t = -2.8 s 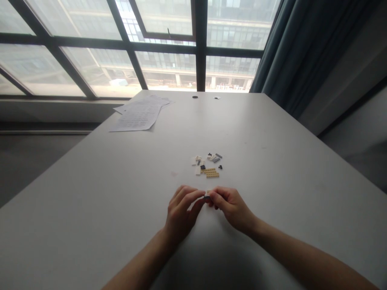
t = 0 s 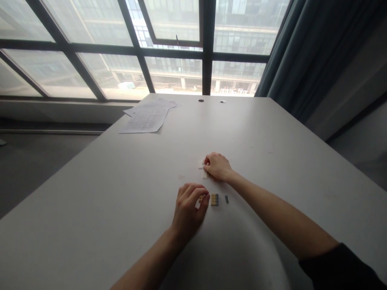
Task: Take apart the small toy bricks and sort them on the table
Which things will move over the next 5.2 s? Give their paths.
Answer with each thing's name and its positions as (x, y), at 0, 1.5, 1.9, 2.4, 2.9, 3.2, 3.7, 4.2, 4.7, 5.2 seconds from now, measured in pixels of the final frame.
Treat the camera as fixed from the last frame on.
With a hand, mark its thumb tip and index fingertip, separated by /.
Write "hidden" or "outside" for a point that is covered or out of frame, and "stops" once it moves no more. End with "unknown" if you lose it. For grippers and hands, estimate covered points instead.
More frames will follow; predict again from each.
narrow gray toy brick: (204, 165) (218, 203) (218, 204) (217, 201) (225, 200) (234, 196) (231, 198) (235, 198) (233, 199) (235, 195)
left hand: (207, 195)/(209, 197) (214, 203)/(215, 205) (215, 202)/(214, 206) (214, 202)/(216, 201) (216, 203)/(218, 201) (221, 209)/(223, 203) (230, 223)/(229, 201) stops
right hand: (207, 165)/(205, 165) (219, 195)/(220, 211) (220, 197)/(220, 212) (218, 204)/(217, 201) (232, 201)/(223, 199) (238, 199)/(234, 199) (234, 203)/(232, 195) (239, 195)/(231, 191) (237, 200)/(232, 198) (237, 196)/(236, 200)

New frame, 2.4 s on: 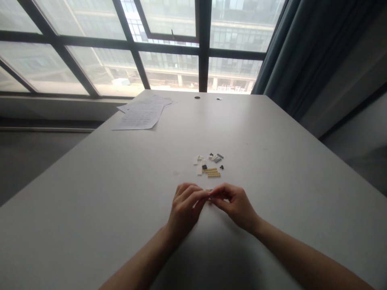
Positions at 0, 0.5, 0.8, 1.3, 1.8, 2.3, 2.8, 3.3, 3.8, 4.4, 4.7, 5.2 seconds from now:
narrow gray toy brick: (210, 196) (218, 195) (227, 192) (225, 194) (229, 193) (227, 194) (229, 191) (226, 195) (225, 195) stops
left hand: (207, 197)/(209, 196) (209, 198)/(211, 197) (214, 204)/(216, 198) (223, 218)/(222, 196) (223, 216)/(222, 196) (223, 216)/(222, 195) (222, 216)/(222, 197) (222, 216)/(222, 197) (220, 214)/(223, 196) (220, 214)/(223, 196) (212, 200)/(213, 188) (206, 192)/(206, 183)
right hand: (211, 199)/(210, 196) (225, 197)/(216, 194) (232, 194)/(228, 194) (227, 198)/(226, 191) (233, 190)/(224, 187) (231, 196)/(226, 194) (231, 192)/(230, 195) (230, 198)/(225, 193) (226, 200)/(222, 194) (224, 199)/(220, 193) (223, 198)/(221, 193) (224, 195)/(223, 187)

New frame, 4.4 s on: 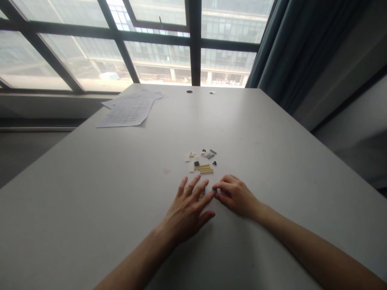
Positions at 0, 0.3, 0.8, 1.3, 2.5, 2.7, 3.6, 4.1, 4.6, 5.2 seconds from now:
black square toy brick: (197, 164) (197, 164) (197, 164) (197, 164) (209, 163) (214, 179) (217, 184) (226, 182) (223, 189) (222, 191)
left hand: (212, 211)/(215, 192) (204, 197)/(205, 185) (198, 190)/(197, 181) (193, 164)/(193, 152) (208, 166)/(209, 163) (214, 180)/(214, 180) (216, 183)/(217, 183) (212, 179)/(211, 181) (205, 174)/(204, 176) (193, 168)/(192, 167)
right hand: (217, 195)/(213, 190) (216, 194)/(213, 190) (217, 191)/(215, 183) (223, 181)/(221, 180) (223, 179)/(220, 176) (218, 184)/(215, 178) (219, 189)/(219, 181) (226, 184)/(221, 182) (224, 191)/(220, 188) (223, 193)/(220, 185)

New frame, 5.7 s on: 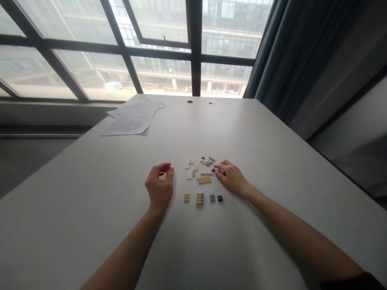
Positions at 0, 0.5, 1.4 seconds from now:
tiny black toy piece: (213, 171) (211, 172) (185, 172)
left hand: (171, 167)/(170, 165) (190, 179)/(190, 174) (185, 175)/(185, 172)
right hand: (217, 174)/(213, 169) (212, 173)/(209, 173) (206, 157)/(199, 155)

